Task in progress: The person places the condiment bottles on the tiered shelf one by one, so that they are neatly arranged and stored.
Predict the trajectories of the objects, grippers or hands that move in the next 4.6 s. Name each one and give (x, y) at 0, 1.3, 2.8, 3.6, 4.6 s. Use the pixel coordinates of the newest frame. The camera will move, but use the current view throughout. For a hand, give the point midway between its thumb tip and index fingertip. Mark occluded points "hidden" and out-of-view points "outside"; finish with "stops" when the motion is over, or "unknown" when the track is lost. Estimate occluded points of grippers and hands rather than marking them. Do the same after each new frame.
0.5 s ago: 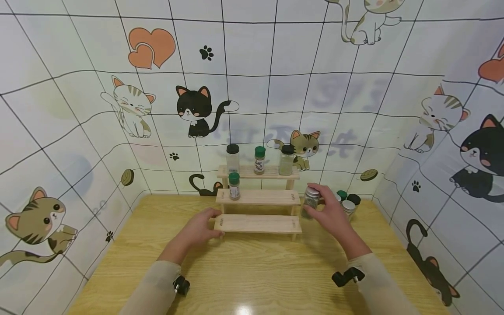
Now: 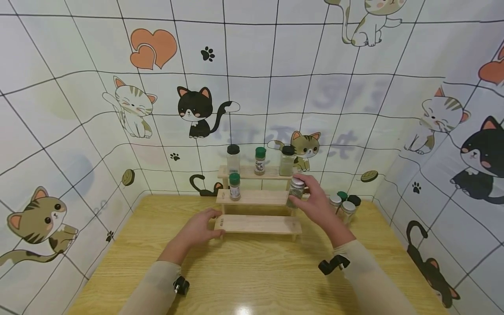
silver-lidded jar of green herbs: (296, 192) (260, 189) stops
right hand: (295, 186) (259, 182) (322, 196) (353, 205) (345, 215)

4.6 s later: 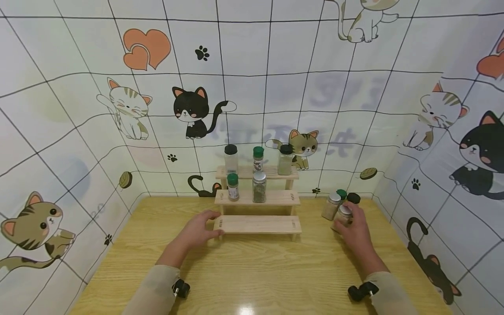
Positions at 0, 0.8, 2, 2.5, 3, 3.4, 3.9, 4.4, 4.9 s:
silver-lidded jar of pale orange seasoning: (342, 218) (329, 205) (291, 188) (286, 187) stops
right hand: (344, 213) (329, 200) (291, 181) (286, 181) (286, 180) (290, 179) (312, 188) (342, 198) (345, 203)

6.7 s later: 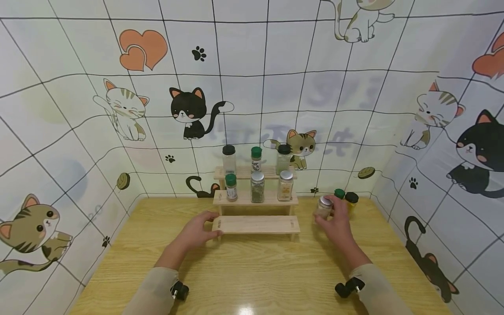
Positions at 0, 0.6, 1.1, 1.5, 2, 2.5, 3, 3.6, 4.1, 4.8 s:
silver-lidded jar of beige powder: (324, 209) (303, 210) (275, 213) (252, 215) (238, 213) (231, 215) stops
right hand: (324, 207) (303, 208) (274, 209) (251, 210) (236, 208) (230, 211) (231, 211) (241, 212) (279, 213) (357, 203)

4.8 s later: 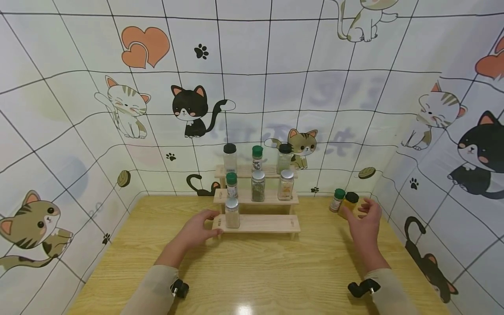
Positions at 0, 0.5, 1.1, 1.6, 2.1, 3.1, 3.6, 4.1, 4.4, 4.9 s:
black-lidded jar of yellow powder: (349, 204) (349, 204) (348, 209) (329, 207) (297, 211) (261, 213) stops
right hand: (357, 203) (358, 201) (354, 201) (332, 202) (300, 204) (263, 206) (259, 208) (260, 208) (271, 208) (312, 204)

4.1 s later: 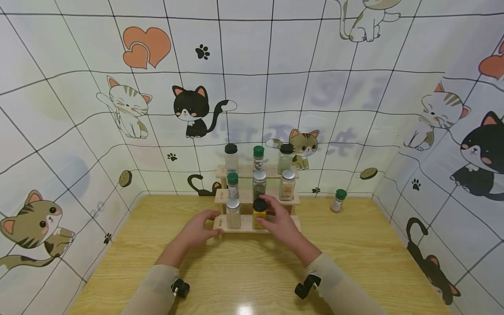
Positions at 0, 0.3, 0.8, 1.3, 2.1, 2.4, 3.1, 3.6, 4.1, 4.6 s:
small green-capped spice bottle: (338, 200) (338, 200) (338, 200) (338, 200) (338, 200) (338, 201) (323, 205) (306, 208) (291, 211) (286, 214)
right hand: (261, 208) (272, 208) (314, 205) (349, 197) (345, 195) (342, 197) (324, 200) (306, 204) (290, 208) (286, 209)

